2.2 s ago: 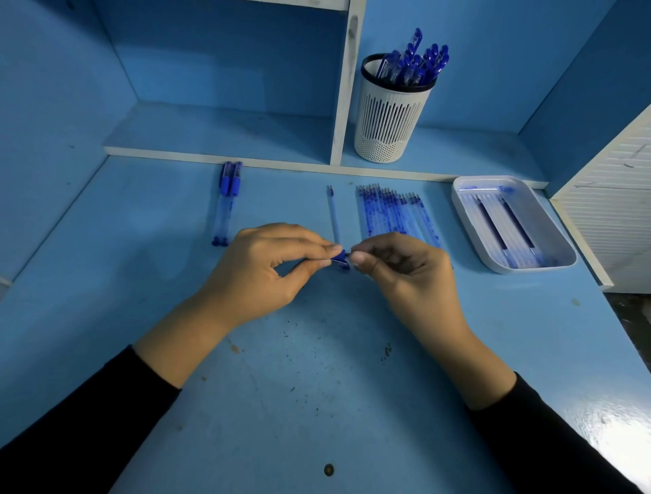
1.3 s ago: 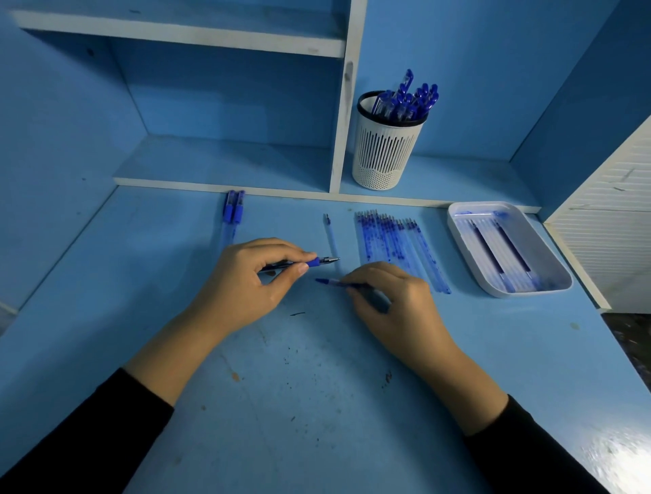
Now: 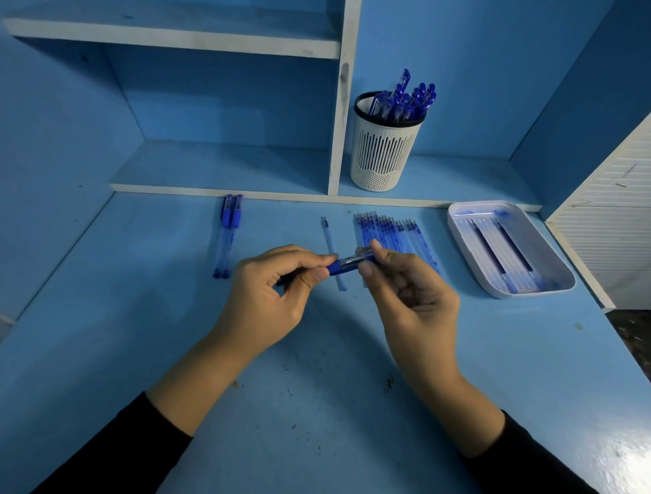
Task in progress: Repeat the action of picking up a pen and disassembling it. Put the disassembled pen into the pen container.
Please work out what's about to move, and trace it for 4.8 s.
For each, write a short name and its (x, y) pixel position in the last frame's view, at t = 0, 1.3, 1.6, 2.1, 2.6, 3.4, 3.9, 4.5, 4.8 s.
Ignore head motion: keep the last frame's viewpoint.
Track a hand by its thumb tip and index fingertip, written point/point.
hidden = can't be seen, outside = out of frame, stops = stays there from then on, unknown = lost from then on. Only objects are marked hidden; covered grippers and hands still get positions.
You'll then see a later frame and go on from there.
blue gel pen: (310, 271) (435, 66) (405, 101) hidden hidden hidden hidden hidden hidden
blue pen cap: (354, 261) (465, 32) (419, 83) hidden hidden hidden hidden hidden hidden
blue gel pen: (231, 237) (231, 237) (231, 237) (231, 237) (238, 236) (269, 238) (287, 250) (315, 281) (322, 291)
blue pen cap: (238, 206) (238, 206) (238, 206) (238, 206) (239, 205) (253, 211) (273, 197) (343, 257) (350, 273)
left hand: (324, 265)/(331, 260) (301, 229)/(300, 209) (298, 232)/(301, 208) (208, 235)/(207, 213) (211, 246)/(214, 215) (213, 233)/(216, 206) (274, 223)/(267, 188) (322, 282)/(333, 256) (332, 294)/(342, 268)
right hand: (363, 272)/(369, 252) (483, 26)/(482, 15) (415, 100)/(412, 96) (268, 239)/(267, 219) (244, 237)/(240, 229) (279, 241)/(265, 232) (293, 263)/(292, 250) (359, 258)/(361, 241) (357, 272)/(359, 264)

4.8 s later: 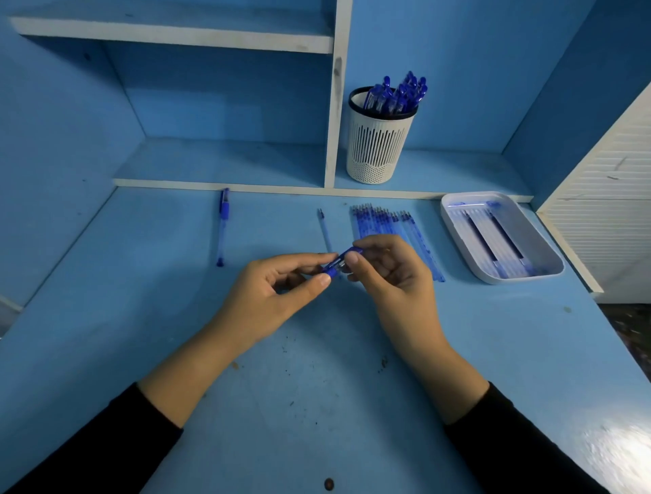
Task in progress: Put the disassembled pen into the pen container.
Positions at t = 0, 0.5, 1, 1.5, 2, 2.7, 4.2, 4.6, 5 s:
blue gel pen: (317, 275) (318, 281) (314, 280) (314, 277) (298, 264) (297, 278) (298, 288) (297, 288) (290, 281)
blue pen cap: (345, 258) (342, 262) (343, 261) (345, 253) (364, 266) (338, 291) stops
small metal pen tip cone: hidden hidden hidden hidden (332, 241) (338, 266) (341, 285) (347, 280) (368, 273)
left hand: (328, 278)/(337, 253) (329, 284)/(335, 264) (326, 281)/(338, 260) (324, 279)/(340, 246) (310, 266)/(317, 240) (315, 278)/(323, 257) (322, 285)/(327, 272) (322, 285)/(327, 271) (313, 279)/(321, 264)
right hand: (351, 257)/(354, 250) (350, 261)/(356, 258) (352, 260)/(358, 264) (357, 248)/(364, 249) (375, 267)/(377, 256) (360, 278)/(357, 274) (344, 285)/(346, 283) (341, 294)/(344, 269) (372, 276)/(370, 266)

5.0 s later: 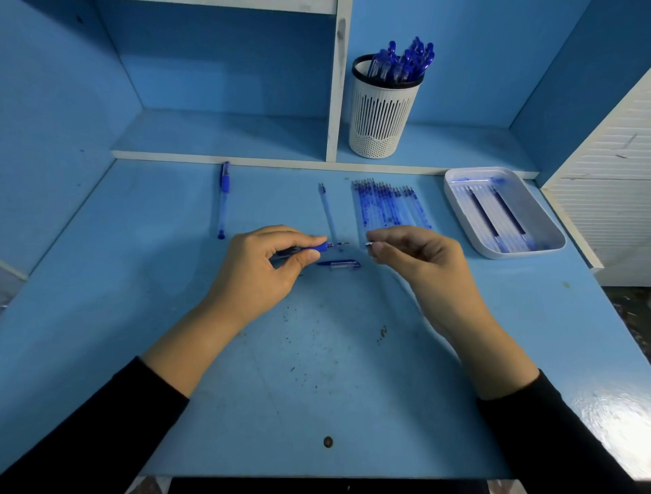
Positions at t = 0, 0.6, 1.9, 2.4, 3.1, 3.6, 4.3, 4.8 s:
blue gel pen: (291, 253) (295, 258) (300, 233) (296, 193) (307, 196) (353, 194) stops
small metal pen tip cone: (369, 244) (371, 267) stops
nearly empty translucent pen refill: (337, 244) (343, 254) (399, 175) (349, 204) (358, 211) stops
full dark blue pen refill: (481, 212) (481, 212) (481, 212) (481, 212) (481, 212) (485, 216) (437, 179) (427, 180)
left hand: (315, 251)/(322, 236) (316, 256)/(323, 241) (320, 230)/(327, 214) (310, 188)/(314, 175) (324, 190)/(329, 177) (370, 189)/(375, 176) stops
right hand: (373, 247)/(371, 237) (373, 275)/(373, 263) (423, 161)/(424, 147) (347, 193)/(335, 182) (367, 182)/(367, 178) (483, 218)/(480, 212) (446, 178)/(453, 174) (437, 180)/(444, 177)

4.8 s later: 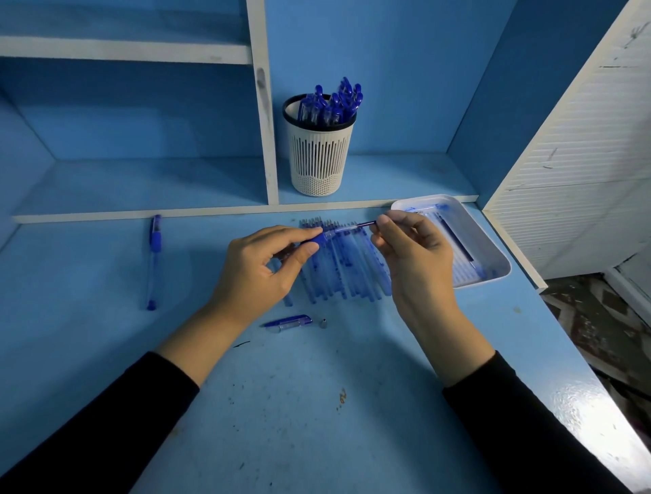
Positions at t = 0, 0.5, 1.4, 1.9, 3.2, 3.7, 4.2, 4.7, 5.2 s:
blue gel pen: (291, 249) (291, 249) (271, 268) (241, 305) (246, 321) (245, 321) (244, 320) (246, 325) (235, 303)
small metal pen tip cone: (322, 323) (322, 323) (322, 323) (320, 319) (303, 309) (298, 311) (304, 311) (298, 316) (278, 287)
full dark blue pen refill: (370, 223) (376, 213) (310, 258) (282, 295) hidden hidden hidden hidden hidden
left hand: (313, 242)/(315, 228) (310, 243)/(310, 232) (292, 264)/(293, 250) (267, 303)/(270, 287) (278, 320)/(281, 302) (278, 319)/(281, 303) (277, 319)/(278, 304) (278, 325)/(275, 320) (258, 302)/(260, 289)
right hand: (381, 221)/(386, 219) (365, 226)/(369, 218) (335, 258)/(334, 247) (326, 314)/(317, 311) (301, 319)/(300, 295) (301, 313)/(300, 302) (301, 318)/(304, 299) (303, 317)/(305, 316) (313, 318)/(309, 305)

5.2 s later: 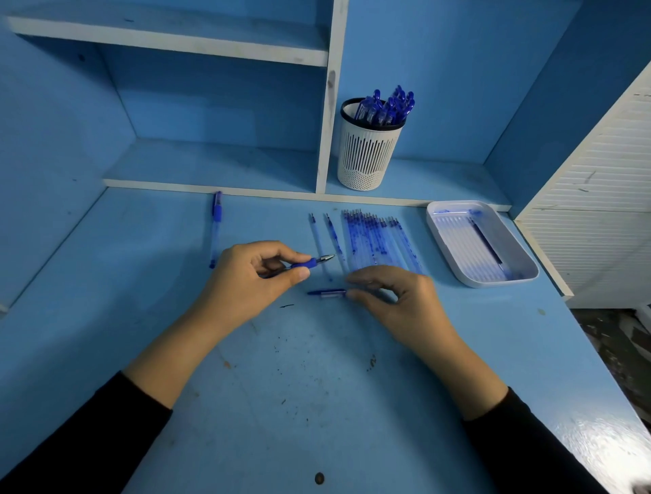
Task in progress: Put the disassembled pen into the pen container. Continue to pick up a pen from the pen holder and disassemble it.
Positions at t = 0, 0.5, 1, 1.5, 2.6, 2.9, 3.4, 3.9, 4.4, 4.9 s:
blue gel pen: (288, 267) (288, 272) (296, 287) (307, 274) (411, 199) (477, 65) (383, 104) hidden hidden hidden
blue pen cap: (330, 292) (340, 282) (337, 285) (351, 259) (456, 194) (532, 42) (394, 85) hidden hidden hidden
left hand: (307, 270)/(311, 257) (308, 274)/(314, 260) (321, 289)/(326, 281) (325, 273)/(327, 264) (295, 236)/(292, 212) (289, 219)/(282, 201) (285, 227)/(282, 211) (279, 225)/(283, 203) (179, 243)/(173, 218) (177, 241)/(171, 217)
right hand: (351, 291)/(349, 279) (355, 278)/(345, 276) (353, 278)/(345, 275) (355, 269)/(364, 263) (456, 199)/(469, 183) (533, 51)/(544, 33) (396, 89)/(389, 82) (378, 141)/(370, 127) (247, 243)/(247, 233) (223, 233)/(219, 217)

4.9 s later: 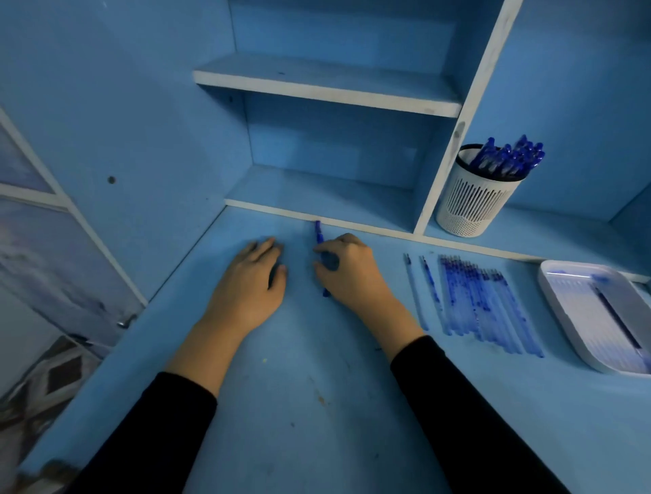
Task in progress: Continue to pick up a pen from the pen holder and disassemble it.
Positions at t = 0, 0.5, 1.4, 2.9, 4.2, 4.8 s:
blue gel pen: (322, 259) (335, 263) (379, 292) (387, 329) (391, 343) (389, 345)
blue pen cap: (318, 231) (316, 237) (405, 264) (452, 328) (429, 356) hidden
left hand: (280, 264)/(277, 240) (286, 262)/(283, 239) (386, 297)/(389, 268) (402, 329)/(414, 305) (409, 343)/(413, 337) (409, 346)/(415, 335)
right hand: (321, 262)/(318, 246) (340, 264)/(331, 252) (422, 294)/(429, 263) (469, 329)/(468, 324) (441, 353)/(438, 343) (435, 358)/(437, 349)

